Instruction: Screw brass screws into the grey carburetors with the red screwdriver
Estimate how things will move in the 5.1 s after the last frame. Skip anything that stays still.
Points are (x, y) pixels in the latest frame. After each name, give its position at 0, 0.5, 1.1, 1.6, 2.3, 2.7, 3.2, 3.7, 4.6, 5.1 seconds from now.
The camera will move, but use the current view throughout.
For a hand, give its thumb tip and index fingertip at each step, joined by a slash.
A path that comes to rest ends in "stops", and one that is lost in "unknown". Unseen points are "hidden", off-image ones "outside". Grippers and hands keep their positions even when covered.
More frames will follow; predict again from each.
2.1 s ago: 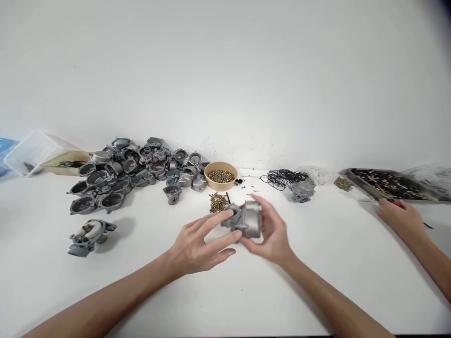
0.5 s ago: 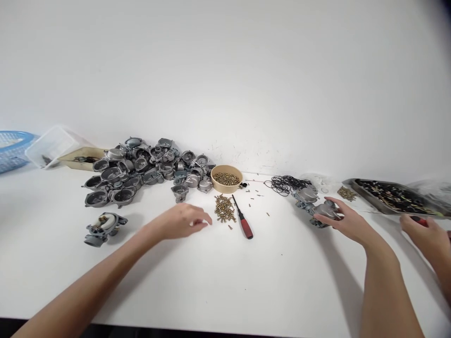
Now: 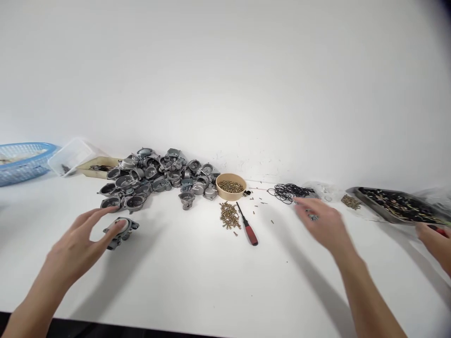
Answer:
grey carburetor body with white float: (121, 231) (170, 236) (230, 254) stops
left hand: (121, 221)/(116, 210) (177, 237)/(179, 224) (231, 264)/(245, 249) (228, 264)/(243, 251) stops
right hand: (299, 207)/(294, 202) (240, 211)/(235, 206) (243, 206)/(243, 212) (243, 207)/(241, 210) (242, 212)/(239, 214) (241, 212)/(238, 213) (238, 210)/(234, 212) (239, 212)/(236, 213) (248, 200)/(244, 202) (246, 210)/(242, 214)

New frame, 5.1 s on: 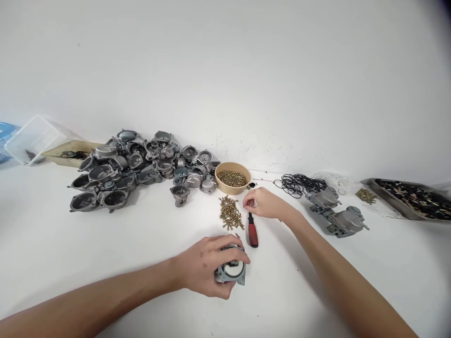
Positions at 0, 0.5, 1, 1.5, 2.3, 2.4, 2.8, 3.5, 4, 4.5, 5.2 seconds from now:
grey carburetor body with white float: (231, 267) (231, 266) (231, 267) (231, 266) (231, 266) (231, 266) (227, 252) (228, 247) stops
grey carburetor bowl cover: (180, 195) (180, 195) (180, 195) (180, 195) (180, 195) (180, 195) (180, 195) (180, 195) (180, 193) (202, 188) (229, 225)
left hand: (230, 278)/(249, 265) (229, 278)/(248, 265) (229, 279)/(248, 265) (230, 279)/(249, 264) (230, 279)/(248, 264) (229, 279)/(248, 263) (230, 263)/(242, 244) (234, 276)/(241, 235) (184, 205)/(190, 186) (201, 186)/(204, 176) (213, 196)/(231, 225)
right hand: (250, 207)/(245, 211) (243, 207)/(238, 211) (239, 211)/(235, 213) (241, 210)/(239, 212) (247, 213)/(245, 216) (248, 215)/(245, 218) (266, 205)/(265, 206) (263, 201)/(261, 201) (263, 199)/(260, 199) (250, 208)/(239, 185) (225, 242)/(211, 204)

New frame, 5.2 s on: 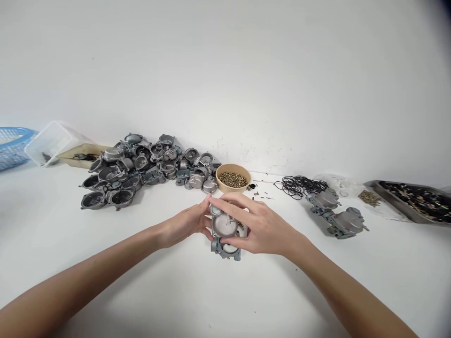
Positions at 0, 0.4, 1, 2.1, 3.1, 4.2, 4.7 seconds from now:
grey carburetor bowl cover: (227, 222) (230, 239) stops
brass screw: hidden hidden hidden hidden (237, 206) (236, 228) (236, 228)
brass screw: hidden hidden hidden hidden (214, 201) (225, 258) (225, 259)
left hand: (212, 194)/(229, 222) (207, 194)/(211, 205) (210, 210)/(216, 213) (211, 214)/(217, 215) (213, 200)/(214, 202) (222, 256)/(227, 263) (221, 257)/(225, 263)
right hand: (222, 238)/(209, 201) (225, 264)/(214, 225) (226, 256)/(212, 222) (243, 199)/(236, 198) (241, 205)/(238, 209) (239, 228)/(236, 228) (241, 227)/(237, 227)

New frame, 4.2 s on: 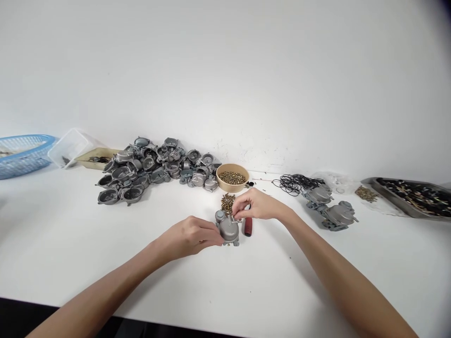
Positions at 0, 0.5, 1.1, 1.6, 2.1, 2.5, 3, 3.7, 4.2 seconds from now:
red screwdriver: (248, 224) (248, 224) (248, 224) (248, 224) (248, 224) (249, 219) (256, 210) (248, 198) (243, 200)
brass screw: (233, 218) (234, 218) (234, 220) (241, 230) (242, 237) hidden hidden hidden hidden
brass screw: (223, 242) (223, 242) (227, 243) (220, 235) (219, 232) hidden hidden hidden hidden
left hand: (220, 240)/(225, 247) (219, 241)/(223, 245) (222, 240)/(226, 244) (219, 235)/(220, 235) (218, 234)/(221, 231) (218, 237)/(220, 230) (233, 252)/(235, 216) stops
right hand: (236, 218)/(234, 218) (238, 217)/(234, 218) (238, 219)/(236, 221) (241, 229)/(245, 232) (245, 236)/(242, 239) (260, 222)/(242, 221) (262, 212)/(252, 210) (251, 210)/(254, 182) (247, 213)/(245, 183)

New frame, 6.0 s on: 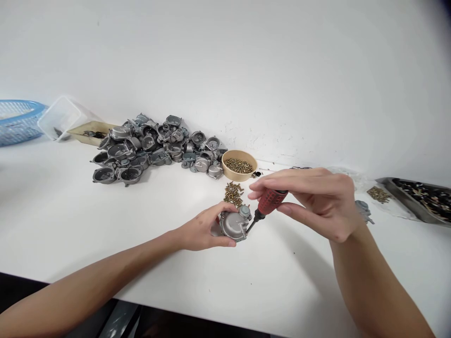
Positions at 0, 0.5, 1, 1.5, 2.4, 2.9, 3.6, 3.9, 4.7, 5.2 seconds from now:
red screwdriver: (266, 204) (271, 207) (271, 207) (272, 203) (280, 198) (261, 201) (263, 200) (260, 195) (248, 201) (250, 202)
left hand: (236, 246)/(239, 213) (235, 245)/(238, 213) (236, 245)/(238, 214) (236, 247)/(237, 212) (225, 209)/(221, 208) (226, 212)/(222, 208) stops
right hand: (274, 208)/(263, 183) (280, 216)/(269, 190) (272, 217)/(268, 194) (272, 216)/(273, 187) (274, 210)/(288, 173) (261, 216)/(261, 186) (264, 210)/(266, 180) (262, 208)/(262, 174) (248, 215)/(235, 181) (249, 218)/(243, 187)

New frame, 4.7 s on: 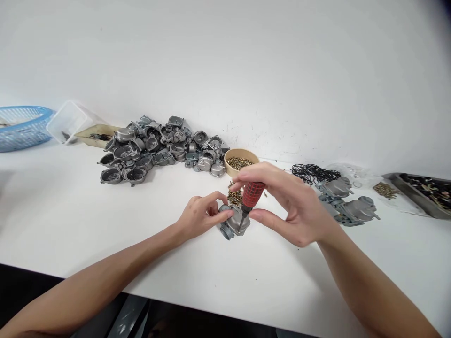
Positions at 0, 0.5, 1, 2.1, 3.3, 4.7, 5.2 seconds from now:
red screwdriver: (251, 197) (252, 198) (255, 203) (258, 203) (267, 205) (265, 205) (256, 202)
left hand: (231, 211)/(226, 207) (230, 211)/(225, 208) (246, 243)/(239, 203) (241, 232)/(241, 204) stops
right hand: (251, 212)/(237, 179) (252, 215)/(245, 184) (250, 218)/(247, 189) (256, 210)/(245, 183) (263, 211)/(246, 193) (254, 221)/(250, 197) (253, 213)/(242, 190)

